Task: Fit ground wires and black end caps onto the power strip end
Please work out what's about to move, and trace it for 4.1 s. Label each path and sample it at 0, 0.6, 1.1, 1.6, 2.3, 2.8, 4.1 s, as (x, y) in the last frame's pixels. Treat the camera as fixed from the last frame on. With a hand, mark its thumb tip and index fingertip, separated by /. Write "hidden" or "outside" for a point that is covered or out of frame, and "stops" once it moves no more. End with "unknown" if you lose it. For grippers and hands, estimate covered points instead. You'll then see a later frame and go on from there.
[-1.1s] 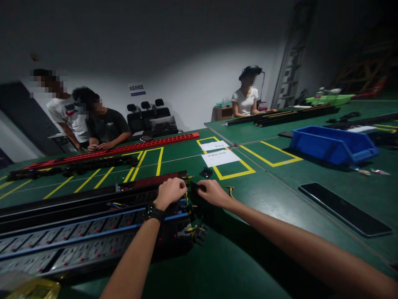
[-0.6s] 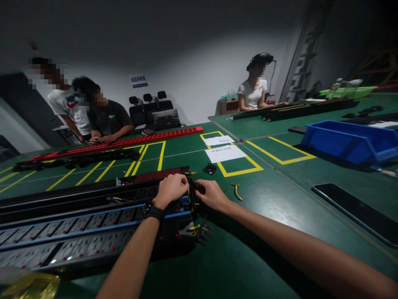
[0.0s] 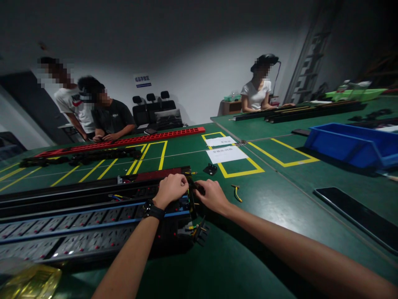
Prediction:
right hand: (196, 190)/(193, 188) (199, 188)/(195, 183) (202, 185)/(199, 180) (196, 190)/(192, 182) (194, 191)/(189, 181) (197, 195)/(186, 184) (194, 192)/(188, 188)

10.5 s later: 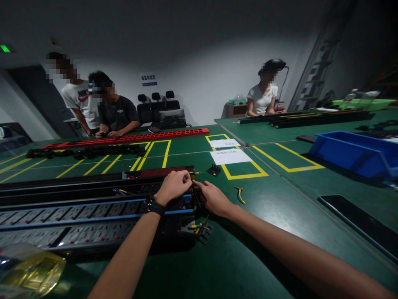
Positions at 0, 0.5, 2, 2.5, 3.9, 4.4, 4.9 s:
black end cap: (198, 194) (198, 194) (198, 201) stops
left hand: (189, 181)/(190, 183) (189, 181)/(190, 183) (192, 205)/(195, 207) stops
right hand: (204, 196)/(192, 181) (204, 194)/(193, 180) (201, 208)/(195, 200) stops

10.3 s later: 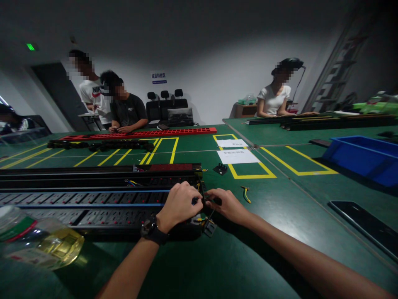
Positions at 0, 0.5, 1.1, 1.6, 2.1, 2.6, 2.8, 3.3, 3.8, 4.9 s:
right hand: (207, 203)/(203, 197) (206, 203)/(202, 194) (207, 203)/(202, 194) (207, 203)/(203, 195) (207, 203)/(202, 195) (206, 203)/(202, 196) (206, 203)/(203, 195) (206, 203)/(203, 195) (206, 203)/(202, 195) (216, 196)/(207, 188)

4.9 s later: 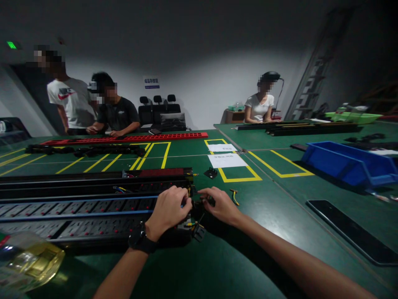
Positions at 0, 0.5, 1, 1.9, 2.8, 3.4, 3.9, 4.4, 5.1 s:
black end cap: (195, 199) (197, 208) stops
short yellow-green ground wire: (234, 197) (237, 198) (222, 181) (218, 192) (223, 178) hidden hidden hidden hidden
right hand: (206, 200)/(198, 193) (234, 190)/(232, 189) (224, 184)/(220, 183) (215, 184)/(215, 184) (219, 179)/(219, 176) (216, 188)/(213, 188) (215, 186)/(213, 187) (216, 184)/(217, 186) (217, 185)/(214, 182)

